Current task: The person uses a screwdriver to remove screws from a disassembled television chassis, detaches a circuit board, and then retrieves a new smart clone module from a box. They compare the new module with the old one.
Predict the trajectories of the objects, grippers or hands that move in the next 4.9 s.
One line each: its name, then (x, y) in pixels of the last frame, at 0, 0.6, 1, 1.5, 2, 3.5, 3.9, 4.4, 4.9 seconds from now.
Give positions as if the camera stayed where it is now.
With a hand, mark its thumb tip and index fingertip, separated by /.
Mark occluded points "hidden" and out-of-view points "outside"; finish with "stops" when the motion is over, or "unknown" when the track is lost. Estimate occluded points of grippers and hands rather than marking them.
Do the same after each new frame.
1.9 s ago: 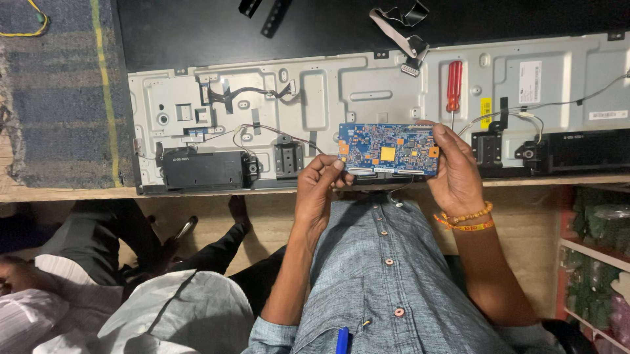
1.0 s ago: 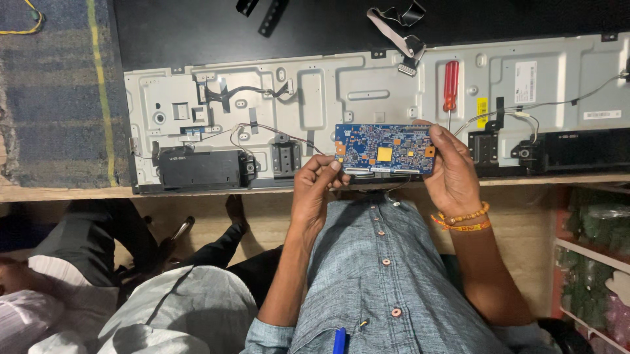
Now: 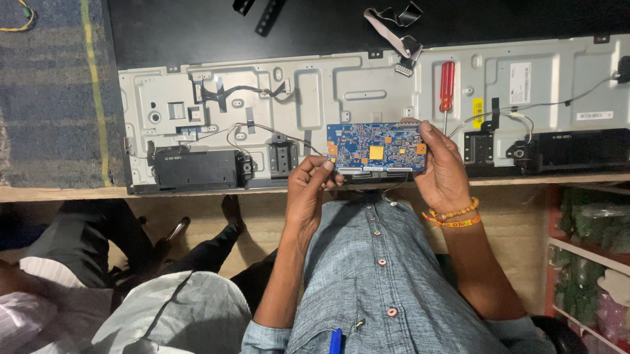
blue circuit board: (376, 148) (381, 147) (384, 145) (382, 145) (379, 146) (372, 144) (348, 151) (322, 170) (362, 176)
left hand: (331, 163)/(333, 164) (333, 162)/(335, 164) (335, 161)/(336, 163) (334, 161)/(336, 163) (332, 162)/(334, 164) (328, 162)/(330, 163) (311, 172)/(313, 172) (301, 177)/(289, 166) (346, 176)/(347, 166)
right hand: (429, 126)/(408, 122) (432, 126)/(411, 123) (433, 125)/(413, 122) (433, 123)/(412, 121) (429, 123)/(410, 120) (421, 119)/(401, 118) (391, 113)/(371, 115) (359, 129)/(344, 124) (386, 146)/(376, 143)

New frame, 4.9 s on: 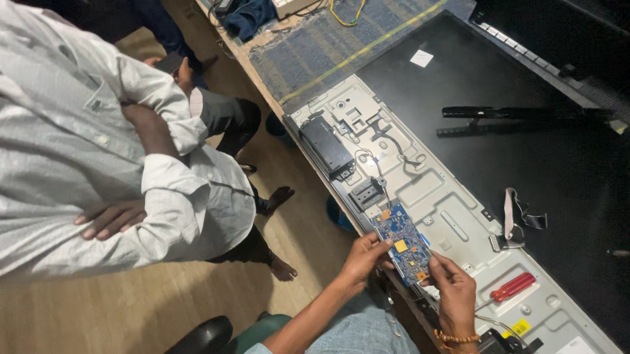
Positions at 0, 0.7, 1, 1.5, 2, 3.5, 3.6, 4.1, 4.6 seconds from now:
blue circuit board: (404, 245) (384, 209) (380, 177) (304, 67) stops
left hand: (391, 241)/(397, 239) (375, 210)/(379, 207) (368, 174)/(373, 170) (298, 71)/(301, 76) (347, 125)/(346, 121) outside outside outside outside
right hand: (432, 260)/(427, 254) (413, 218)/(405, 215) (407, 188)/(398, 184) (400, 183)/(392, 183) (404, 191)/(399, 191) outside outside unknown

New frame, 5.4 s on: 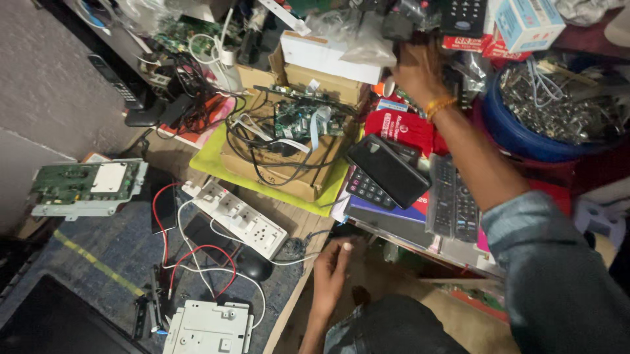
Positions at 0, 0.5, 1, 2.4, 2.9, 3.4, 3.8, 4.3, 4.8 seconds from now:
white Smart Clone box: hidden hidden hidden (249, 177) outside outside outside outside outside
left hand: (348, 244)/(355, 243) (369, 193)/(377, 193) (390, 241)/(392, 241) (276, 293)/(272, 274) outside outside outside outside outside
right hand: (394, 58)/(395, 46) (447, 59)/(462, 40) (494, 38)/(505, 26) (304, 175)/(290, 150) outside outside outside outside outside

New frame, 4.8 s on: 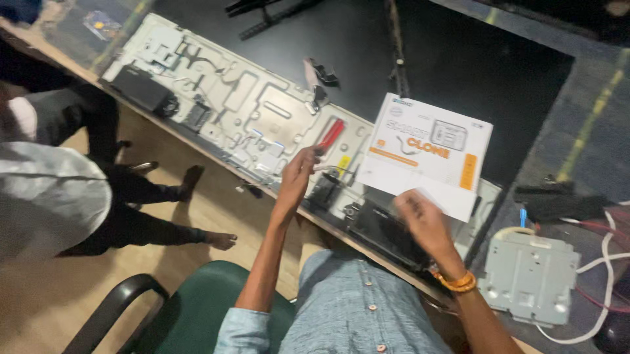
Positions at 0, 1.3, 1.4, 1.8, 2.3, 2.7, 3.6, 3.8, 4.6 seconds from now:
black Smart Clone module with yellow buttons: hidden (449, 167) (449, 167) (447, 169) (457, 153) (455, 138) (328, 232) stops
black power adapter: hidden (402, 157) (402, 157) (402, 157) (402, 157) (402, 157) (393, 152) (413, 142) (471, 150)
left hand: (315, 157)/(330, 150) (377, 192)/(375, 177) (378, 193)/(376, 177) (421, 208)/(424, 186) (419, 198)/(417, 191) (411, 179)/(407, 155) (311, 222)/(317, 220) stops
right hand: (400, 201)/(404, 204) (483, 124)/(501, 101) (459, 153)/(474, 120) (435, 197)/(434, 138) (450, 177)/(450, 128) (434, 163)/(450, 120) (389, 168)/(399, 137) (411, 156)/(419, 133) (461, 162)/(479, 138)

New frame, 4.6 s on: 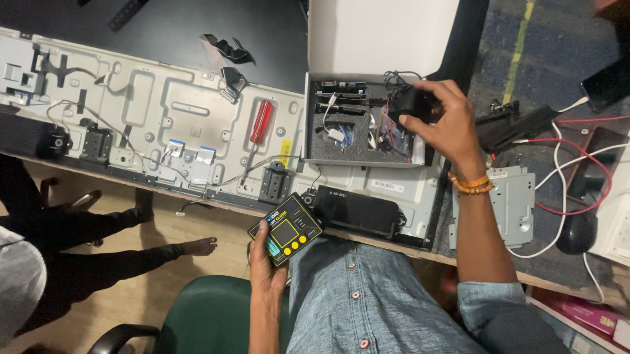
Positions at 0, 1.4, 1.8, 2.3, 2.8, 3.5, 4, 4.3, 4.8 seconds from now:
black Smart Clone module with yellow buttons: (285, 229) (311, 230) (302, 236) (304, 235) (311, 233) (310, 235) (312, 233) (314, 234) (320, 231)
black power adapter: (411, 104) (445, 98) stops
narrow black adapter board: (342, 97) (342, 97) (339, 99) (341, 97) (342, 95) (349, 79) (349, 82) (351, 84) (341, 140)
left hand: (264, 223)/(274, 220) (290, 223)/(301, 219) (281, 228)/(291, 225) (283, 226)/(292, 223) (290, 224)/(300, 221) (289, 225)/(299, 222) (292, 225)/(301, 223) (294, 225)/(302, 223) (302, 221)/(308, 218)
right hand: (404, 119)/(416, 88) (373, 88)/(375, 81) (364, 98)/(366, 90) (364, 96)/(364, 89) (367, 89)/(368, 85) (375, 75)/(372, 76) (377, 78)/(373, 79) (378, 81)/(375, 81) (373, 129)/(367, 127)

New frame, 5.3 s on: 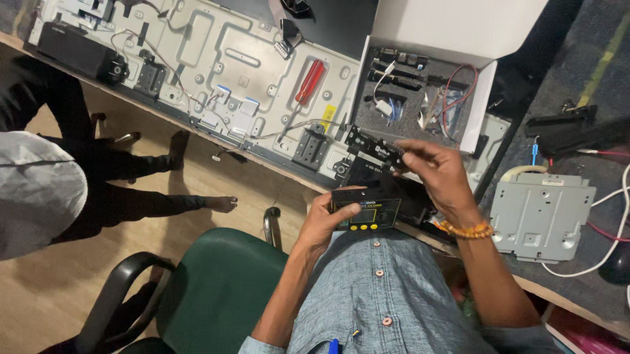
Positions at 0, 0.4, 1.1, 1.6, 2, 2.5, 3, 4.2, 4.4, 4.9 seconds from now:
black Smart Clone module with yellow buttons: (365, 211) (366, 216) (366, 225) (368, 230) (370, 232) (374, 238) stops
narrow black adapter board: (375, 149) (371, 179) (371, 194) (374, 195) (377, 196) (373, 205) stops
left hand: (359, 208)/(361, 191) (360, 214)/(364, 198) (358, 215)/(362, 205) (348, 199)/(358, 195) (352, 199)/(359, 204) (338, 200)/(350, 206) (352, 202)/(355, 201) (337, 203)/(340, 221) (339, 203)/(345, 217) (340, 201)/(345, 214)
right hand: (405, 157)/(399, 144) (406, 184)/(395, 171) (404, 198)/(395, 184) (406, 198)/(393, 188) (388, 200)/(377, 183) (363, 208)/(361, 200) (367, 205)/(363, 199) (393, 207)/(392, 193) stops

